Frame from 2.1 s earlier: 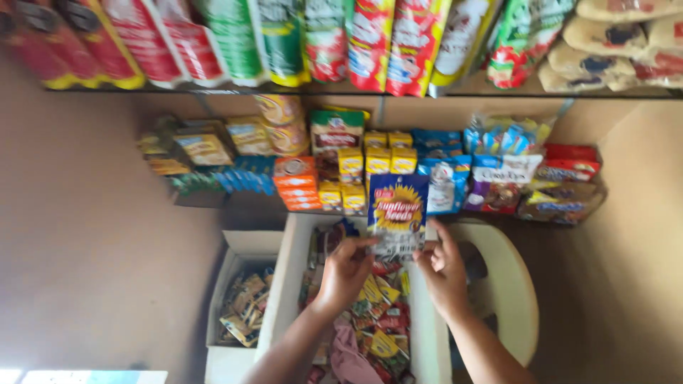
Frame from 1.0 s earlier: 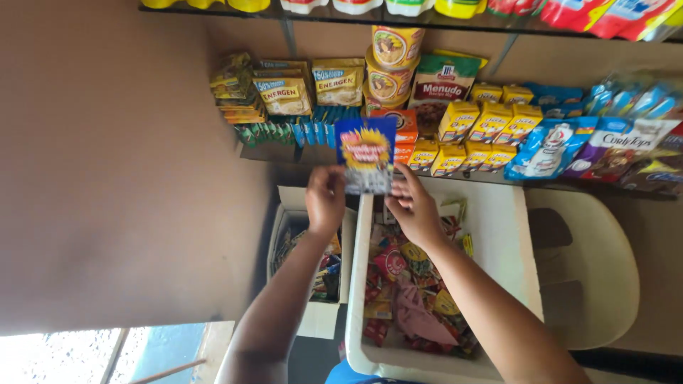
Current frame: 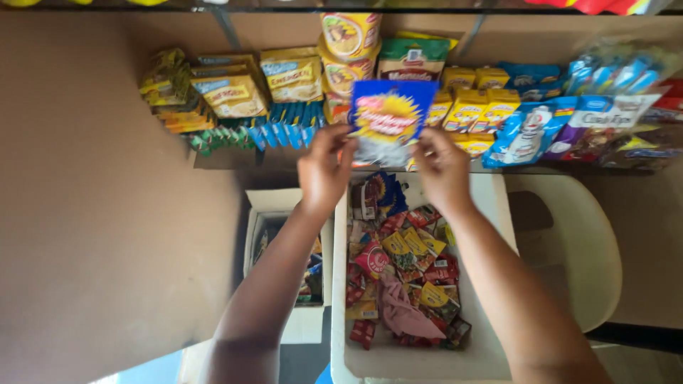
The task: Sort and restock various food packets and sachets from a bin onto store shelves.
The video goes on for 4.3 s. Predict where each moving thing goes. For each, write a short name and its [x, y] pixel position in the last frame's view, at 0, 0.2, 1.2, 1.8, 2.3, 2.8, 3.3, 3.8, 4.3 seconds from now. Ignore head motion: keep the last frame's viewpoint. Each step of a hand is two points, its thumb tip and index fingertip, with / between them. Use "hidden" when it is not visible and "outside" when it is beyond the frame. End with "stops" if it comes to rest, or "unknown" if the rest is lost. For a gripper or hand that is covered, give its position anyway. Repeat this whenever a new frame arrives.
blue sunflower seeds packet: [387, 124] [328, 148] [321, 134] [313, 143] stops
pink cloth: [403, 309] [403, 309] [403, 309] [403, 309] [401, 301] [406, 291] [414, 312] [417, 297] [452, 275]
red-pink packet with round logo: [372, 259] [372, 259] [372, 259] [372, 259] [372, 259] [389, 256] [400, 286] [400, 286] hidden
left hand: [355, 140]/[349, 127] [302, 159]/[292, 148] [308, 153]/[302, 148] [396, 242]/[397, 234] [389, 297]/[390, 285] [380, 264]/[372, 253] [398, 236]/[393, 214] [388, 212]/[390, 204] [421, 308]/[429, 291]
right hand: [413, 146]/[415, 135] [354, 172]/[355, 151] [328, 188]/[336, 155] [383, 251]/[382, 241] [413, 331]/[402, 306] [416, 288]/[419, 278] [405, 304]/[397, 271] [423, 290]/[412, 276] [452, 269]/[448, 262]

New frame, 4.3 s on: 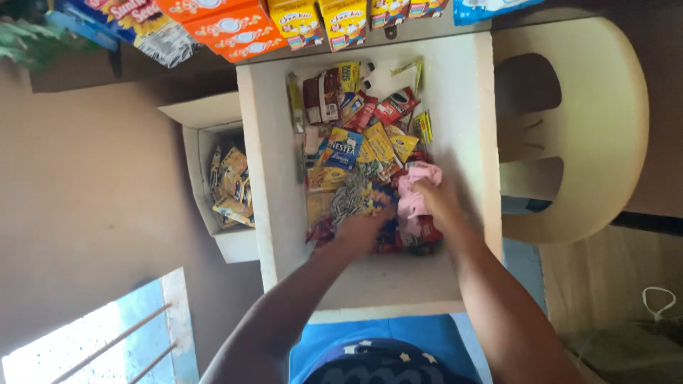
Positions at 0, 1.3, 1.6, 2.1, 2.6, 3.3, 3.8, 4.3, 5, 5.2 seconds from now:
blue sunflower seeds packet: [363, 203] [296, 235] [291, 241] [288, 209] [259, 179] [122, 50] outside outside [144, 15] [144, 15]
pink cloth: [417, 190] [318, 292] [325, 264] [333, 242] [227, 206] [190, 186] stops
left hand: [378, 230]/[390, 210] [326, 216]/[358, 197] [273, 228]/[306, 180] [294, 195]/[302, 173] [279, 180]/[301, 171] [149, 78]/[149, 74] [182, 32]/[169, 24] [180, 27]/[145, 21] [279, 149]/[278, 140] [347, 164]/[347, 154]
right hand: [416, 184]/[414, 174] [322, 263]/[321, 222] [317, 261]/[312, 175] [339, 210]/[349, 159] [269, 195]/[274, 164] [209, 136]/[226, 81] [218, 99]/[209, 44] [221, 92]/[225, 39] [321, 161]/[309, 141] [374, 176]/[370, 165]

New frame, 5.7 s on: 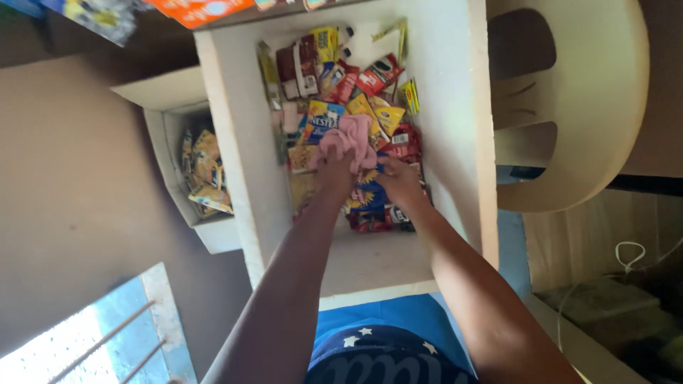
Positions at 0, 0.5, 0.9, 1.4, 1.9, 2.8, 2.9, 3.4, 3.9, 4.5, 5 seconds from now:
blue sunflower seeds packet: hidden hidden [352, 169] [351, 128] [315, 175] [209, 162] [234, 164] [221, 160] [203, 131] outside outside
pink cloth: [350, 141] [406, 148] [405, 153] [357, 214] [389, 262] hidden hidden [247, 236] [32, 312] stops
left hand: [353, 172]/[351, 148] [393, 157]/[400, 120] [351, 169]/[318, 151] [361, 147]/[352, 131] [285, 183]/[281, 142] [221, 169]/[249, 157] [245, 176]/[262, 163] [239, 169]/[255, 152] [184, 145]/[168, 105] [127, 14]/[123, 13] [139, 2]/[113, 6]
right hand: [376, 177]/[378, 162] [423, 122]/[400, 110] [397, 145]/[404, 129] [350, 151]/[356, 138] [415, 127]/[408, 129] [321, 176]/[325, 133] [253, 223]/[263, 182] [325, 154]/[340, 123] [274, 157]/[259, 119] [183, 91]/[185, 33] [205, 56]/outside

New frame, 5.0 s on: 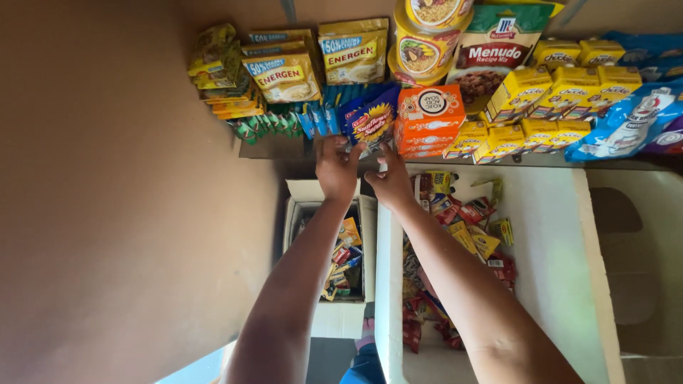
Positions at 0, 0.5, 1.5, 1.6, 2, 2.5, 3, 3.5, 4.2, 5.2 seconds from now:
blue sunflower seeds packet: [370, 121] [364, 138] stops
blue sunflower seeds packet: [454, 289] [454, 289] [454, 289] [454, 289] [445, 255] [444, 257] [546, 295] [520, 305] [557, 315] [380, 209]
pink cloth: [475, 304] [475, 304] [485, 265] [506, 256] [530, 253] [533, 255] [581, 252] [604, 328] [666, 334] [417, 278]
left hand: [362, 143]/[344, 142] [372, 192]/[363, 199] [448, 270]/[443, 247] [462, 262]/[453, 241] [438, 258]/[434, 240] [433, 268]/[423, 256] [487, 264]/[504, 263] [453, 253]/[484, 227] [486, 266]/[478, 233] [367, 213]/[366, 200]
right hand: [369, 174]/[384, 143] [391, 212]/[395, 192] [470, 274]/[464, 266] [478, 260]/[472, 250] [502, 246]/[504, 237] [502, 248]/[501, 239] [513, 224]/[519, 209] [503, 287]/[492, 267] [547, 282]/[543, 229] [424, 254]/[434, 232]

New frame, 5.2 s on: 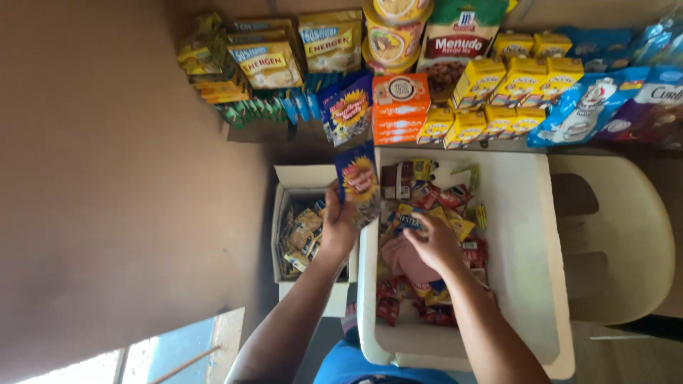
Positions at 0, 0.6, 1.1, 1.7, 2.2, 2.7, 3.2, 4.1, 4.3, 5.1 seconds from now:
blue sunflower seeds packet: [359, 186] [346, 110] [346, 113] [342, 129] stops
blue sunflower seeds packet: [425, 273] [425, 273] [425, 273] [425, 273] [425, 273] [425, 273] [431, 264] [479, 236] [478, 244] [443, 242]
pink cloth: [408, 259] [408, 259] [408, 259] [408, 259] [416, 252] [440, 250] [474, 247] [509, 244] [511, 231] [477, 268]
left hand: [350, 192]/[350, 181] [342, 133]/[336, 134] [339, 131]/[325, 133] [346, 188]/[344, 191] [430, 247]/[426, 232] [439, 257]/[435, 241] [441, 253]/[431, 237] [498, 262]/[486, 226] [488, 273]/[468, 229] [436, 237]/[475, 249]
right hand: [404, 233]/[414, 214] [353, 168]/[361, 135] [351, 166]/[363, 135] [363, 206]/[363, 187] [438, 262]/[438, 266] [452, 244]/[457, 242] [465, 243]/[468, 234] [501, 239]/[493, 214] [503, 230]/[493, 211] [477, 268]/[475, 260]

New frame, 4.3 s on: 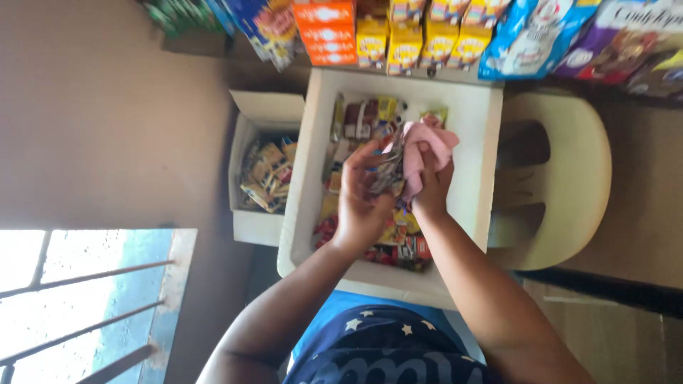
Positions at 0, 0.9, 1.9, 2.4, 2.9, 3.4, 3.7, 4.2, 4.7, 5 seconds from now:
blue sunflower seeds packet: [390, 165] [355, 163] [314, 168] [317, 131] [269, 35] [288, 10] [290, 13] [280, 34] stops
pink cloth: [425, 155] [378, 184] [299, 153] [299, 153] [299, 153] [299, 153] [299, 153] [299, 153] [299, 153] [370, 159]
left hand: [391, 192]/[373, 144] [347, 155]/[379, 165] [317, 137]/[341, 137] [274, 135]/[268, 113] [255, 57]/[251, 63] [281, 35]/[276, 37] [287, 45]/[276, 46] [290, 100]/[288, 102] [380, 198]/[383, 173] [367, 201]/[369, 189]
right hand: [419, 155]/[414, 136] [371, 180]/[379, 178] [318, 205]/[323, 148] [329, 137]/[320, 129] [301, 105]/[311, 80] [295, 91]/[313, 57] [299, 85]/[314, 55] [332, 110]/[330, 101] [413, 197]/[410, 195] [401, 198]/[401, 194]

